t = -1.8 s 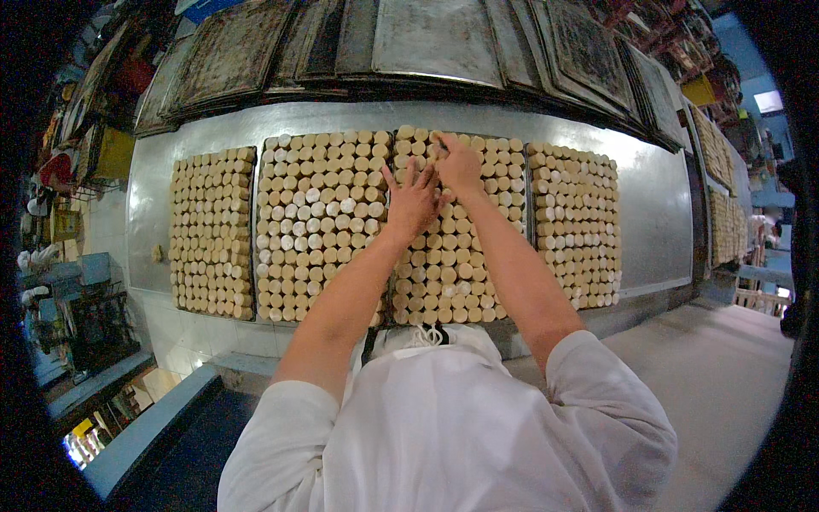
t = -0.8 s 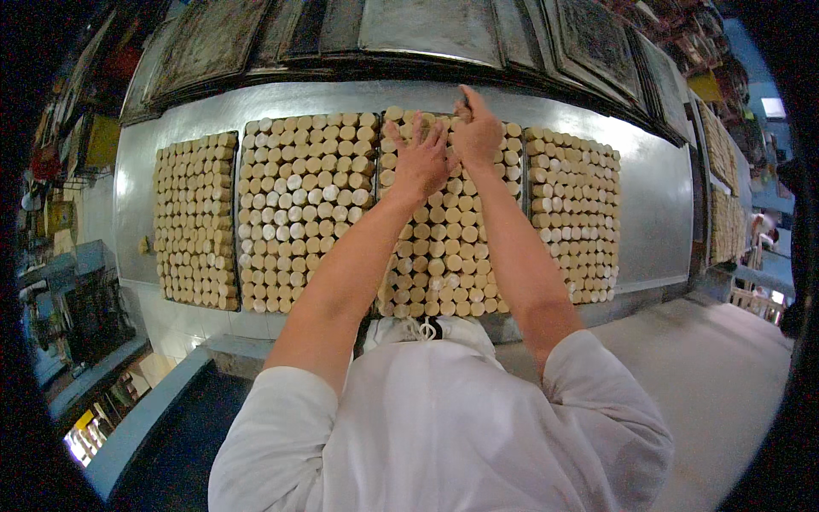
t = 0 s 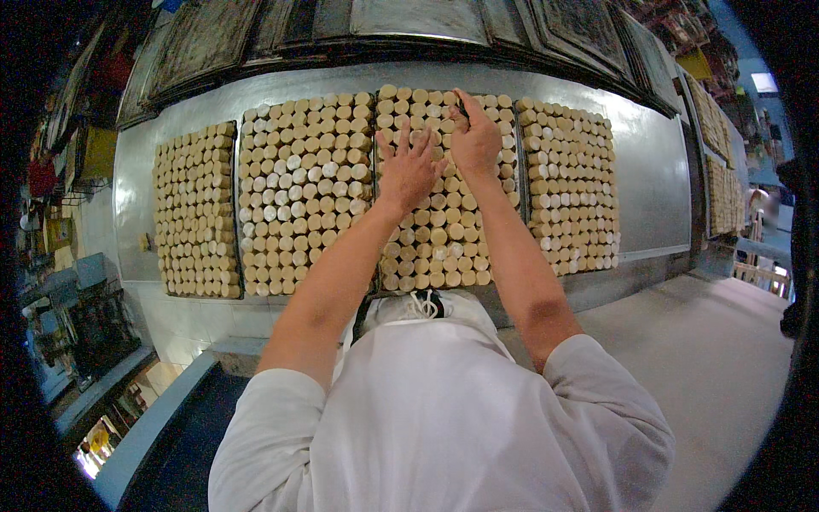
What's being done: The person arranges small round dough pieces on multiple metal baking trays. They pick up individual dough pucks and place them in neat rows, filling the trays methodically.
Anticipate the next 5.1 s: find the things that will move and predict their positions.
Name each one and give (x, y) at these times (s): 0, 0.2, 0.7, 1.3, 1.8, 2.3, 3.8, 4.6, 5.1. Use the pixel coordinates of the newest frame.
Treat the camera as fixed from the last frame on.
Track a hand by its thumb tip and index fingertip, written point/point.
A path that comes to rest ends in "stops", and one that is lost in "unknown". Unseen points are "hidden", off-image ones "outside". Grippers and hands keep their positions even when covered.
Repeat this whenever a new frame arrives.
small dark-handled knife: (461, 105) (458, 105) (446, 138) (448, 170) (456, 151) (474, 111) (478, 89) (480, 127) (472, 159)
left hand: (442, 161)/(431, 133) (441, 164)/(432, 135) (442, 183)/(429, 150) (442, 218)/(431, 186) (453, 209)/(441, 177) (461, 190)/(447, 150) (471, 144)/(457, 115) (464, 179)/(459, 147) (459, 202)/(456, 168)
right hand: (455, 108)/(458, 90) (452, 113)/(453, 95) (441, 142)/(446, 125) (447, 174)/(452, 155) (451, 157)/(457, 141) (467, 119)/(472, 106) (471, 96)/(474, 80) (474, 130)/(479, 118) (470, 165)/(476, 147)

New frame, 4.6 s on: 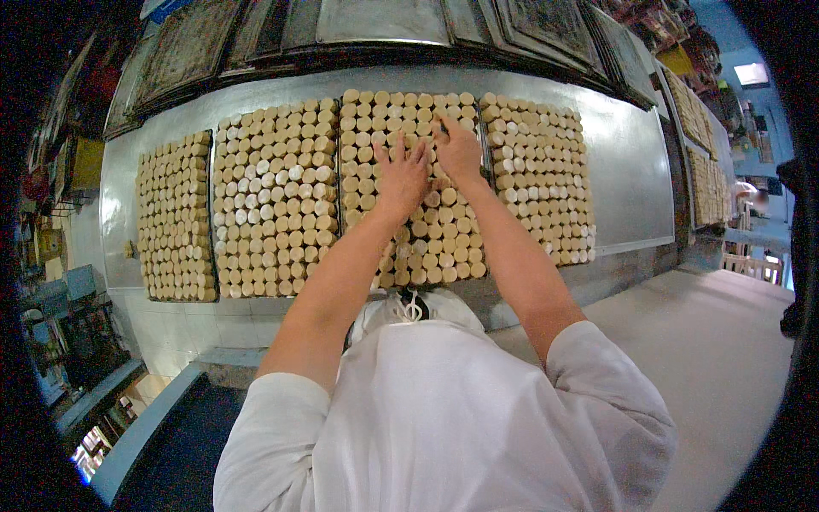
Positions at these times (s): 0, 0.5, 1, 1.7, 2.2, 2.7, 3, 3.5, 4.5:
small dark-handled knife: (442, 125) (435, 157) (465, 155) (462, 130) (446, 117) (442, 96) (444, 90) (471, 155) (465, 150)
left hand: (429, 179)/(424, 147) (425, 201)/(421, 168) (439, 219)/(428, 178) (452, 198)/(436, 164) (440, 175)/(435, 148) (457, 147)/(436, 120) (456, 136)/(435, 107) (457, 209)/(451, 183) (462, 211)/(453, 178)
right hand: (435, 128)/(441, 117) (433, 162)/(439, 145) (454, 167)/(461, 150) (450, 138)/(455, 123) (441, 120)/(441, 109) (443, 99)/(443, 90) (443, 92)/(441, 80) (466, 160)/(464, 142) (462, 152)/(464, 136)

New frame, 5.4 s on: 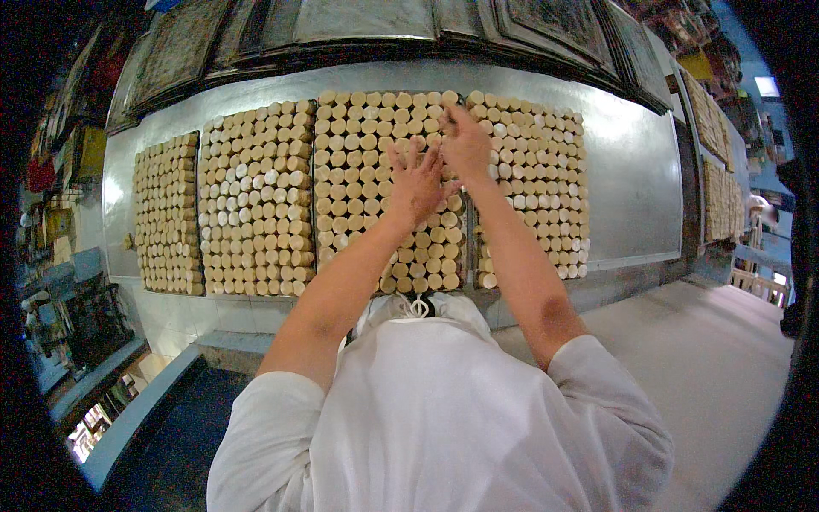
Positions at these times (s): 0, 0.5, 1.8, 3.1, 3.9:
small dark-handled knife: (450, 116) (454, 114) (451, 91) (516, 297) (505, 257)
left hand: (456, 186)/(440, 150) (461, 182)/(444, 146) (467, 157)/(449, 119) (400, 292)/(382, 273) (486, 296)/(481, 277)
right hand: (442, 126)/(443, 107) (447, 121)/(449, 103) (448, 94)/(447, 79) (507, 298)/(507, 285) (505, 269)/(501, 253)

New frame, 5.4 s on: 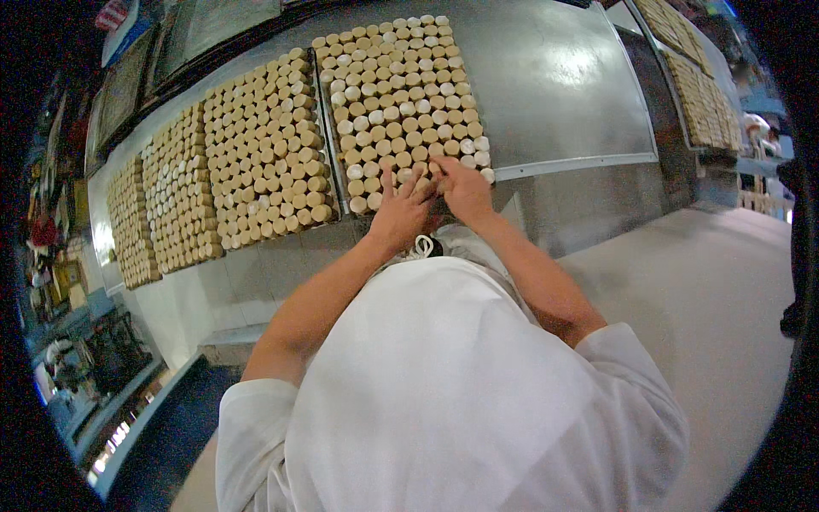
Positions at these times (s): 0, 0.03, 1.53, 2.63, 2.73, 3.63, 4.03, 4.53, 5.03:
small dark-handled knife: (436, 168) (435, 169) (483, 127) (486, 126) (478, 134) (415, 144) (395, 132) (382, 154) (345, 166)
left hand: (435, 216)/(432, 189) (437, 215)/(433, 188) (491, 185)/(483, 162) (462, 185)/(455, 165) (464, 190)/(458, 168) (455, 197)/(438, 171) (431, 193)/(415, 168) (408, 200)/(395, 179) (380, 201)/(363, 184)
right hand: (445, 167)/(437, 147) (445, 168)/(435, 149) (481, 139)/(464, 122) (479, 131)/(466, 116) (481, 143)/(469, 129) (423, 149)/(412, 136) (402, 147)/(395, 133) (381, 160)/(375, 145) (352, 170)/(338, 161)

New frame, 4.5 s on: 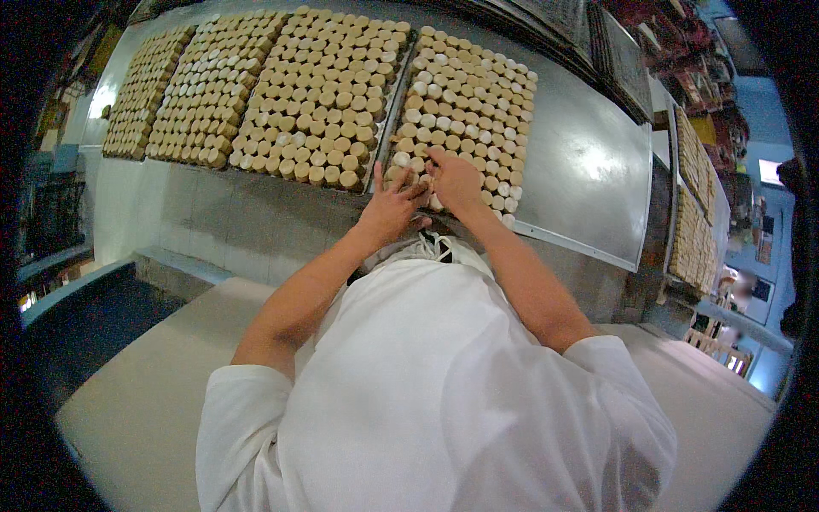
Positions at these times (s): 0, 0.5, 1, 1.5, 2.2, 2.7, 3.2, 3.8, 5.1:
small dark-handled knife: (431, 160) (396, 152) (414, 132) (437, 154) (473, 161) (499, 161) (511, 170) (509, 150) (463, 120)
left hand: (431, 212)/(427, 188) (405, 200)/(397, 178) (408, 199)/(397, 178) (434, 208)/(428, 177) (459, 211)/(457, 179) (488, 213)/(483, 185) (493, 221)/(482, 198) (505, 212)/(497, 183) (459, 194)/(455, 163)
right hand: (428, 164)/(428, 149) (401, 159)/(392, 144) (415, 142)/(407, 122) (443, 163)/(435, 146) (478, 170)/(473, 149) (502, 169)/(497, 149) (517, 178)/(508, 159) (510, 156)/(504, 140) (457, 131)/(455, 115)

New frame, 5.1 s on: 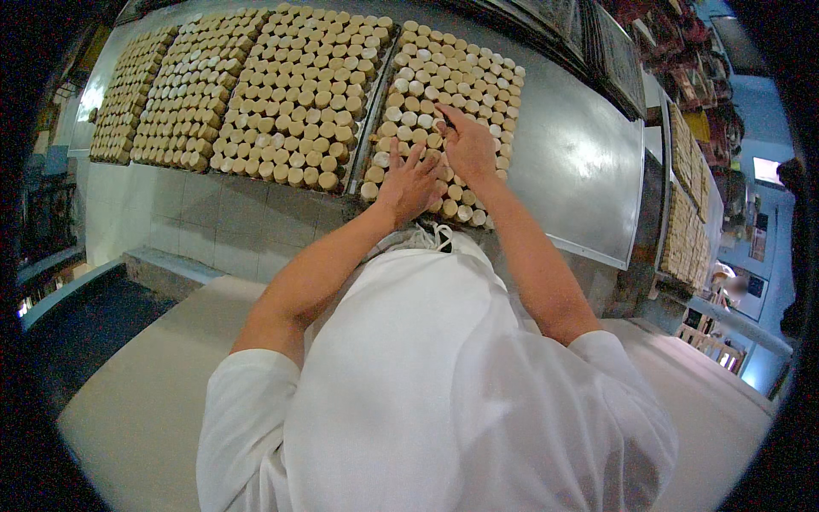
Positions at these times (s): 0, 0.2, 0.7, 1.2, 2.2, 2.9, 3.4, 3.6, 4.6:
small dark-handled knife: (445, 118) (433, 136) (407, 119) (389, 111) (453, 113) (473, 133) (485, 131) (488, 145) (475, 124)
left hand: (442, 193)/(438, 161) (436, 191)/(430, 163) (409, 181)/(402, 159) (396, 173)/(386, 152) (434, 176)/(430, 145) (472, 188)/(459, 157) (489, 198)/(473, 164) (499, 199)/(478, 170) (500, 189)/(485, 157)
right hand: (439, 129)/(437, 113) (429, 140)/(425, 124) (404, 128)/(398, 110) (392, 119)/(380, 100) (442, 121)/(441, 105) (472, 138)/(465, 118) (486, 141)/(477, 123) (489, 149)/(481, 133) (481, 135)/(469, 127)

